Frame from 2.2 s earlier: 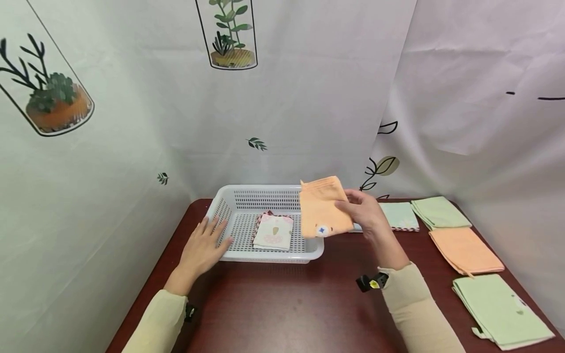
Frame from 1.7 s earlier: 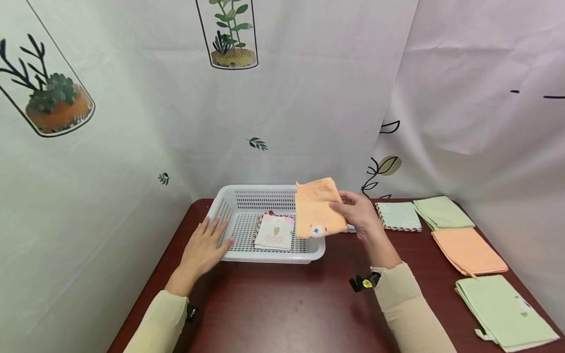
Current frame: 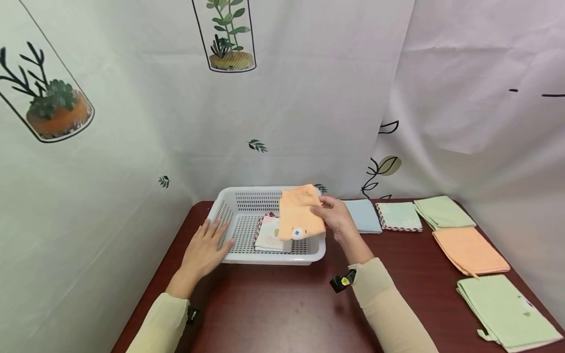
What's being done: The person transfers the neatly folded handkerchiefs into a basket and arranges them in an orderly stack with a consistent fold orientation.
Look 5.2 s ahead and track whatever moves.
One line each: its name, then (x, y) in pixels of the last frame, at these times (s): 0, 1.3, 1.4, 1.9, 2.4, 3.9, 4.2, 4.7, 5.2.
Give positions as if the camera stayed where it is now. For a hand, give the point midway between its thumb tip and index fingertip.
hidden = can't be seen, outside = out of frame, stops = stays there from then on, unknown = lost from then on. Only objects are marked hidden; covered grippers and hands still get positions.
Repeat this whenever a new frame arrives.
orange handkerchief with bear face: (300, 212) (290, 212) (289, 212) (285, 214) (278, 214) (269, 222) (269, 223) (269, 229) (273, 231)
right hand: (309, 205) (298, 206) (297, 206) (292, 206) (286, 206) (275, 216) (275, 216) (274, 221) (283, 223)

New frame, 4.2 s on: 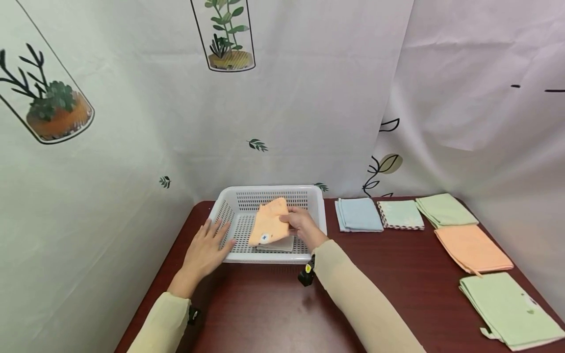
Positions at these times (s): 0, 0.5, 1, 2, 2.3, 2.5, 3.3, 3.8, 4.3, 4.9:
orange handkerchief with bear face: (270, 223) (270, 229) (274, 231) stops
right hand: (276, 215) (275, 221) (284, 223) (294, 205) (299, 204) (303, 203) (318, 199) (327, 196) (339, 195) (348, 198)

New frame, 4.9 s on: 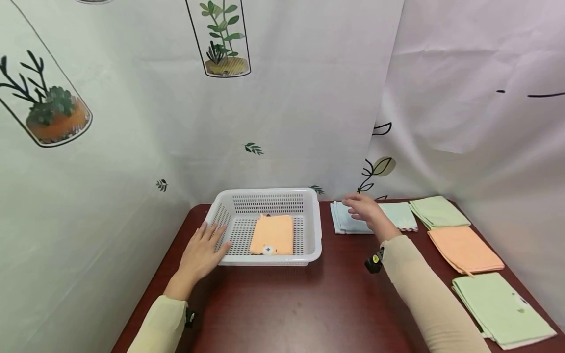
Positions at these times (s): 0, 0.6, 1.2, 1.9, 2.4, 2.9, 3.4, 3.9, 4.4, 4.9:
light blue handkerchief: (350, 220) (350, 220) (350, 220) (350, 220) (348, 217) (346, 216) (347, 213) (351, 214) (355, 212) (359, 211)
right hand: (343, 200) (353, 201) (364, 206) (368, 210) (366, 215) (366, 227) (366, 222) (370, 214) (368, 211) (370, 206)

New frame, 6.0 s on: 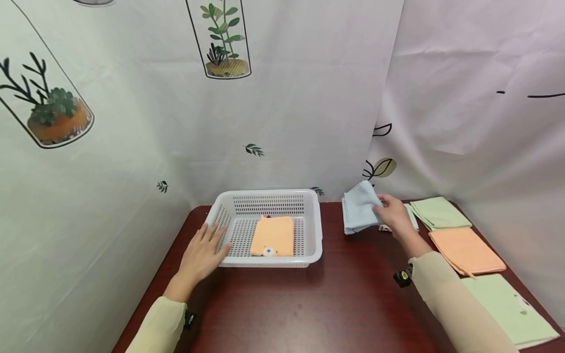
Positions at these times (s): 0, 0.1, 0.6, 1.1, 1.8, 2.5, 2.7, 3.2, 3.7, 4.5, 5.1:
light blue handkerchief: (362, 208) (362, 208) (363, 207) (364, 206) (358, 203) (356, 199) (353, 198) (346, 197) (337, 196) (326, 198) (316, 200)
right hand: (374, 202) (374, 202) (377, 202) (377, 202) (372, 198) (370, 194) (367, 194) (358, 193) (350, 191) (337, 194) (327, 195)

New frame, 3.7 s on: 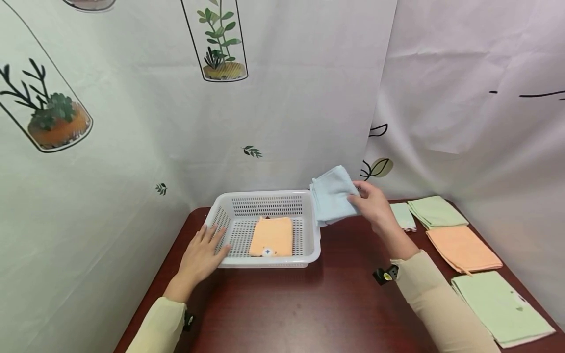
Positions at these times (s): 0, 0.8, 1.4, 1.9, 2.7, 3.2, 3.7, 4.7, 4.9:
light blue handkerchief: (335, 196) (324, 198) (314, 200) (308, 202) (300, 206) (293, 209) (286, 210) (276, 212) (274, 213)
right hand: (347, 191) (335, 194) (325, 196) (319, 198) (310, 202) (302, 205) (295, 207) (284, 210) (282, 210)

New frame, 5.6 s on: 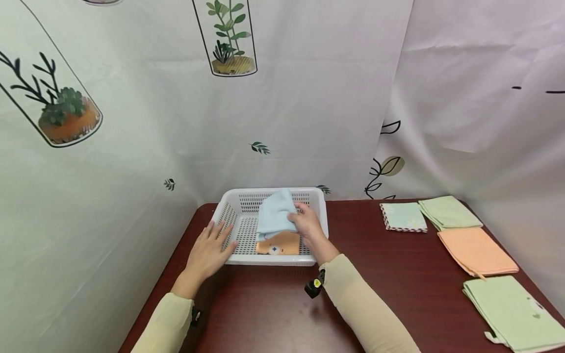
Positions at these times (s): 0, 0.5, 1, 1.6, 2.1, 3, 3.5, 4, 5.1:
light blue handkerchief: (277, 215) (274, 217) (271, 219) (273, 228) (274, 233) stops
right hand: (284, 210) (281, 213) (279, 215) (278, 225) (285, 221) (298, 211) (309, 206) (314, 204) (339, 206)

